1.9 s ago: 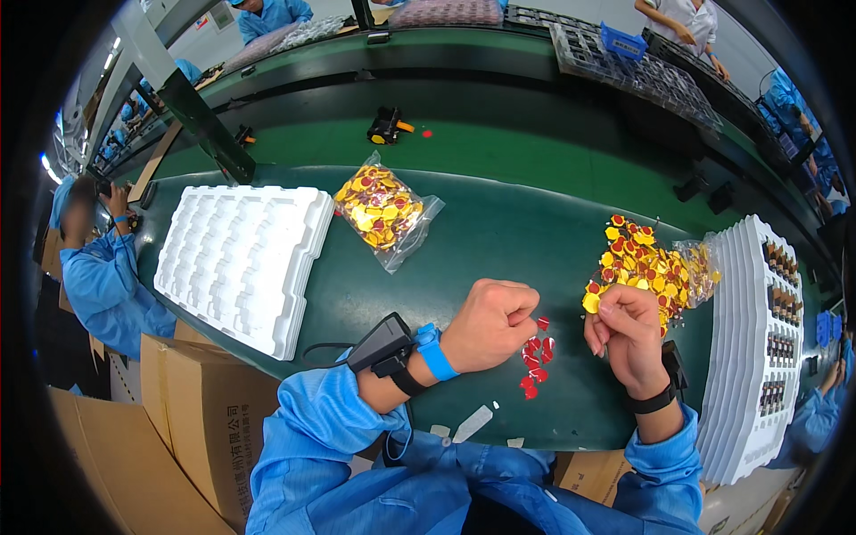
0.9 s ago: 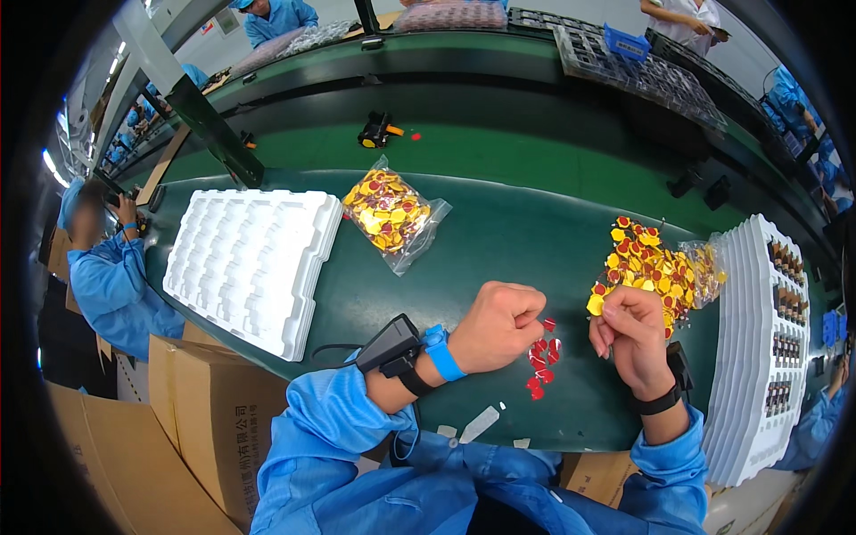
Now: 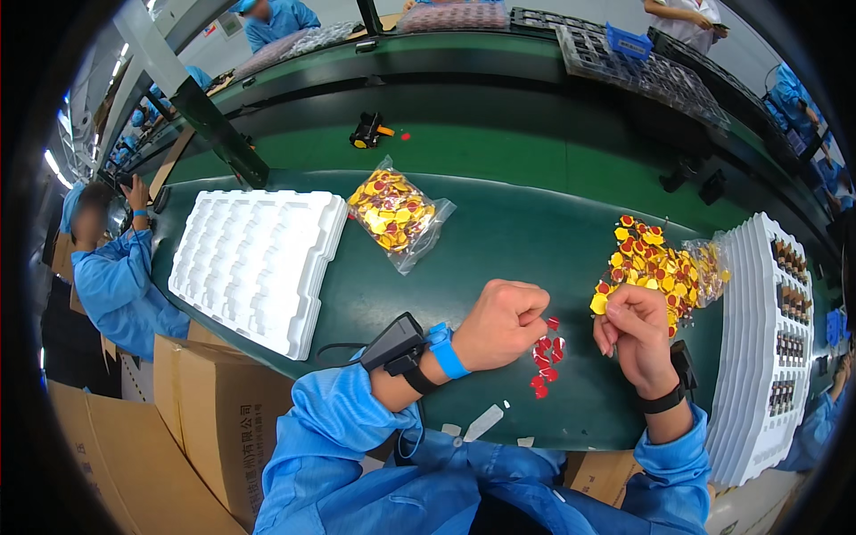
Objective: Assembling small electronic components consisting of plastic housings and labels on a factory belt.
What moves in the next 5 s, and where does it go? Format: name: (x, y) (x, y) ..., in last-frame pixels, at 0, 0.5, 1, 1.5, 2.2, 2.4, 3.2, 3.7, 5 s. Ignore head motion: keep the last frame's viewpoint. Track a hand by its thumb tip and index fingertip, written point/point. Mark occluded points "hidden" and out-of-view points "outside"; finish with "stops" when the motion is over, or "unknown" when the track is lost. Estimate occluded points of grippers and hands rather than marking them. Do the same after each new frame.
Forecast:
yellow wired coin battery: (598, 304) (597, 304) (594, 297) (644, 255) (645, 254) (632, 266) (566, 334) (574, 334) (596, 339)
black plastic housing: (677, 175) (677, 175) (677, 175) (677, 175) (640, 162) (601, 238) (566, 306) (572, 309) (612, 310)
left hand: (537, 321)/(513, 317) (535, 323)/(511, 317) (528, 326)/(505, 323) (626, 161)/(602, 181) (618, 152)/(610, 160) (569, 219)/(569, 223) (559, 345)/(568, 322) (573, 340)/(576, 329) (564, 295)/(570, 293)
right hand: (611, 305)/(612, 321) (610, 305)/(610, 321) (605, 303)/(605, 316) (651, 260)/(650, 282) (650, 258)/(646, 277) (640, 271)/(636, 290) (576, 342)/(578, 341) (578, 337)/(593, 285) (588, 348)/(617, 287)

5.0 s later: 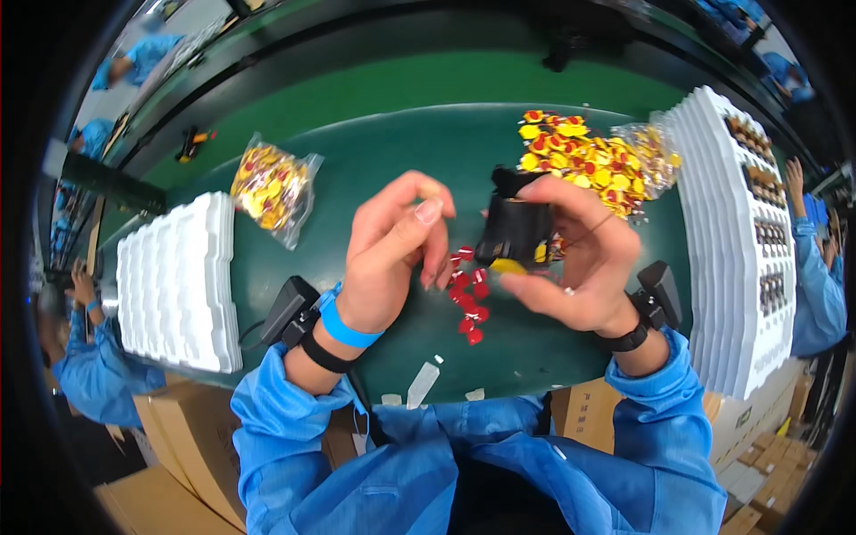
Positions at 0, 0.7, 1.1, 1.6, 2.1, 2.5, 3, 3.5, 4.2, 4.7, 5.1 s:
yellow wired coin battery: (507, 267) hidden hidden (454, 301) hidden hidden hidden hidden hidden (528, 75) (498, 74)
black plastic housing: (515, 227) (436, 231) (452, 237) (449, 242) (412, 228) (409, 229) (420, 234) (420, 237) (544, 60) (524, 59) (496, 58)
roller module with ribbon cable: hidden hidden (782, 291) (649, 314) (416, 226) (431, 219) (443, 220) (443, 226) (562, 55) (535, 54) (511, 55)
left hand: (445, 224)/(461, 219) (424, 220)/(425, 222) (439, 227)/(437, 228) (463, 236)/(468, 211) (444, 220)/(429, 217) (442, 219)/(432, 216) (448, 219)/(428, 223) (449, 228)/(435, 225) (415, 195)/(406, 207) (399, 187)/(388, 203) (423, 207)/(410, 217)
right hand: (503, 279)/(515, 196) (795, 295)/(797, 294) (778, 277)/(782, 283) (651, 292)/(653, 300) (465, 233)/(494, 242) (472, 223)/(489, 240) (469, 227)/(484, 240) (466, 235)/(484, 247) (557, 67)/(574, 80) (544, 67)/(555, 65) (532, 116)/(535, 109)

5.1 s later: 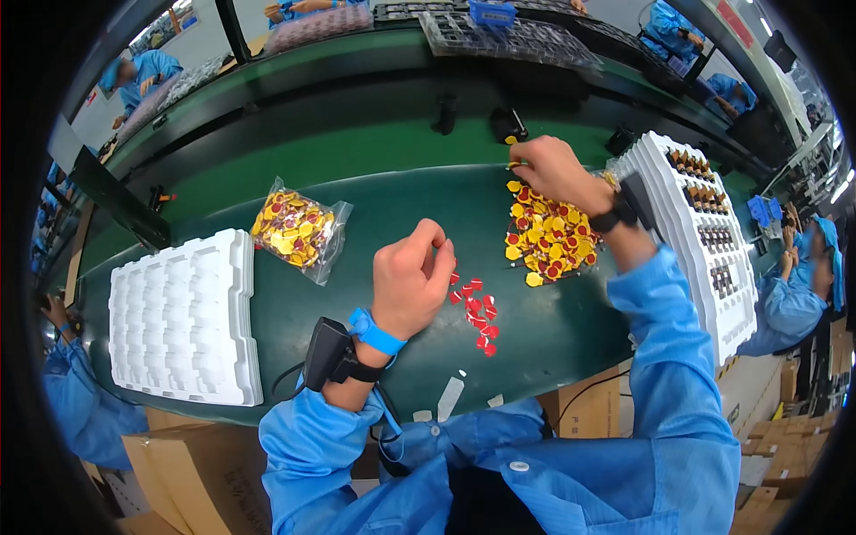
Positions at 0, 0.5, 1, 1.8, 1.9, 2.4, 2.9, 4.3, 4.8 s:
yellow wired coin battery: (514, 166) (477, 265) (486, 261) (538, 201) (530, 204) (533, 205) (483, 229) (493, 290) (489, 284)
black plastic housing: (445, 115) (445, 115) (445, 115) (445, 115) (445, 115) (445, 115) (432, 134) (497, 261) (498, 259)
left hand: (449, 243)/(439, 251) (473, 255)/(467, 275) (478, 269)/(479, 279) (429, 279)/(427, 274) (437, 298)/(432, 288) (414, 174)/(387, 192) (411, 133)/(399, 132) (488, 289)/(486, 282) (483, 279)/(484, 272)
right hand: (518, 172)/(520, 165) (487, 275)/(487, 264) (498, 263)/(495, 282) (549, 206)/(549, 227) (546, 207)/(547, 229) (541, 207)/(538, 230) (487, 231)/(488, 246) (499, 293)/(488, 235) (492, 293)/(490, 232)

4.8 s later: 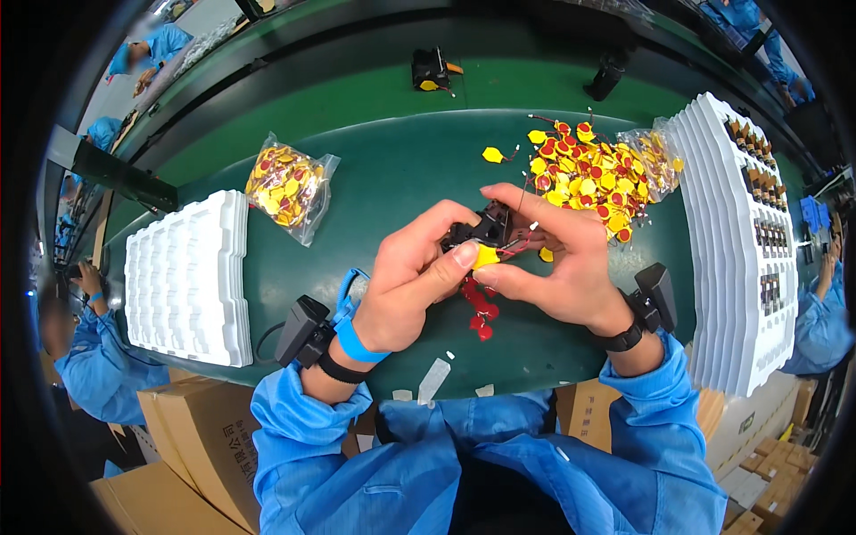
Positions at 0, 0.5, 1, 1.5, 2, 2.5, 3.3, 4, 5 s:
yellow wired coin battery: (484, 257) hidden hidden hidden hidden hidden hidden hidden (406, 86)
black plastic housing: (484, 231) (491, 256) (453, 233) (465, 240) (451, 239) (436, 242) (443, 236) (466, 58) (407, 70)
roller module with ribbon cable: hidden hidden hidden (798, 305) (481, 250) (468, 236) (471, 225) (482, 52) (427, 72)
yellow wired coin battery: (492, 155) (492, 155) (492, 155) (492, 155) (492, 155) (492, 155) (492, 155) (492, 155) (472, 208)
left hand: (474, 251)/(481, 241) (430, 217)/(454, 226) (443, 232)/(439, 220) (473, 232)/(468, 214) (472, 229)/(459, 222) (465, 229)/(443, 226) (458, 225)/(446, 227) (413, 185)/(408, 192) (465, 212)/(450, 221)
right hand: (488, 268)/(493, 191) (478, 296)/(482, 201) (787, 293)/(790, 298) (791, 292)/(782, 304) (501, 254)/(526, 266) (491, 239)/(516, 254) (478, 237)/(497, 248) (476, 61)/(495, 71) (489, 212)/(501, 203)

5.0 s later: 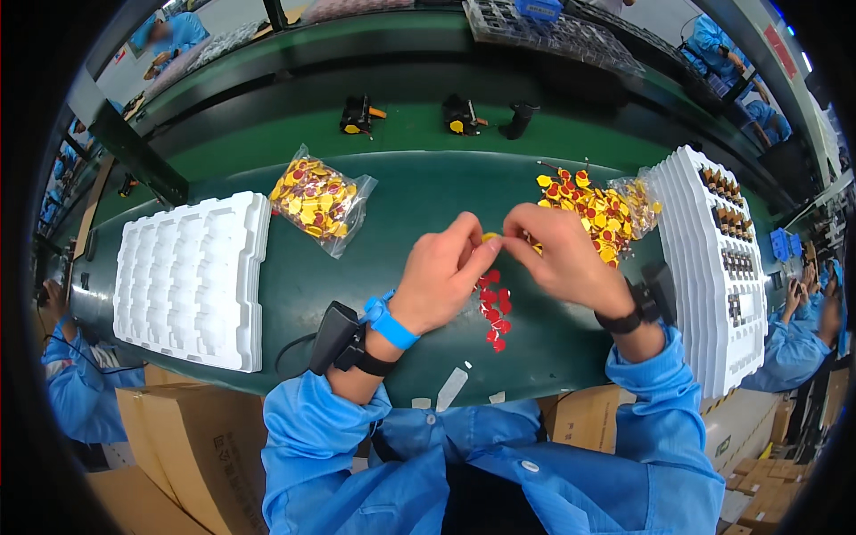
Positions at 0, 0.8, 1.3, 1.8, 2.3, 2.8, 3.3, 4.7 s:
yellow wired coin battery: (491, 238) (507, 257) (501, 264) (554, 205) (558, 201) (542, 205) (498, 272) (516, 260)
black plastic housing: (519, 119) (519, 119) (519, 119) (519, 119) (519, 119) (487, 120) (505, 242) (530, 240)
left hand: (489, 240)/(474, 247) (504, 266)/(503, 274) (495, 277)/(494, 280) (470, 318)/(460, 307) (483, 208)/(450, 217) (486, 151)/(473, 125) (499, 279)/(499, 253) (515, 249)/(514, 249)
right hand: (507, 241)/(518, 235) (520, 254)/(515, 279) (522, 259)/(521, 285) (574, 205)/(571, 228) (576, 202)/(573, 223) (560, 205)/(562, 228) (512, 271)/(521, 275) (512, 270)/(516, 224)

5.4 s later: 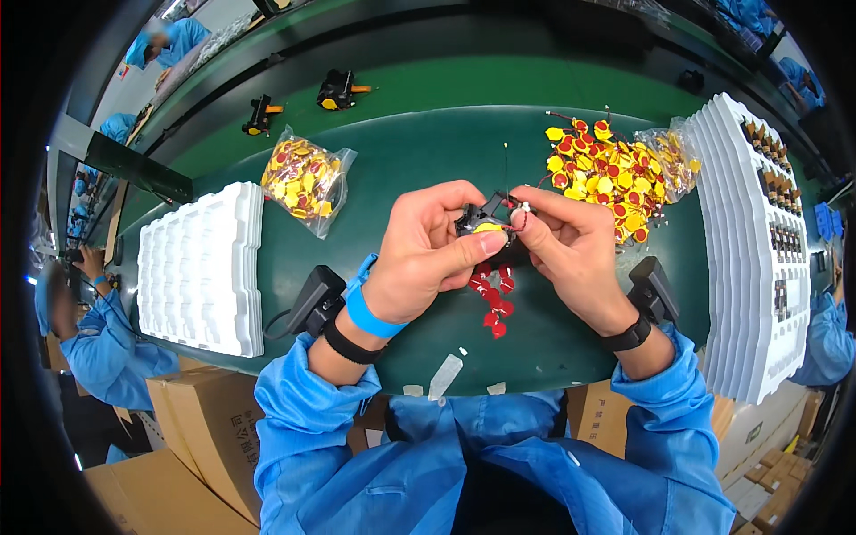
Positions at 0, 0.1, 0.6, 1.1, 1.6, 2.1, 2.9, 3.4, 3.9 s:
yellow wired coin battery: (490, 230) (498, 231) (508, 246) (584, 185) hidden hidden hidden hidden hidden
black plastic housing: (487, 218) (494, 215) (500, 231) (558, 180) (496, 224) (470, 218) (446, 226) (456, 216) (451, 225)
roller module with ribbon cable: hidden hidden hidden hidden hidden hidden (810, 302) (517, 217) (567, 186)
left hand: (501, 240)/(494, 221) (508, 239)/(500, 220) (475, 228)/(477, 229) (494, 234)/(489, 227) (502, 230)/(514, 222) (467, 205)/(470, 211) (464, 207)/(462, 192) (475, 204)/(459, 205) (476, 218)/(465, 211)
right hand: (514, 219)/(507, 199) (517, 220)/(508, 194) (515, 246)/(504, 195) (585, 180)/(563, 147) (516, 276)/(517, 202) (654, 321)/(659, 303) (805, 290)/(803, 297) (516, 225)/(539, 244) (575, 183)/(564, 210)

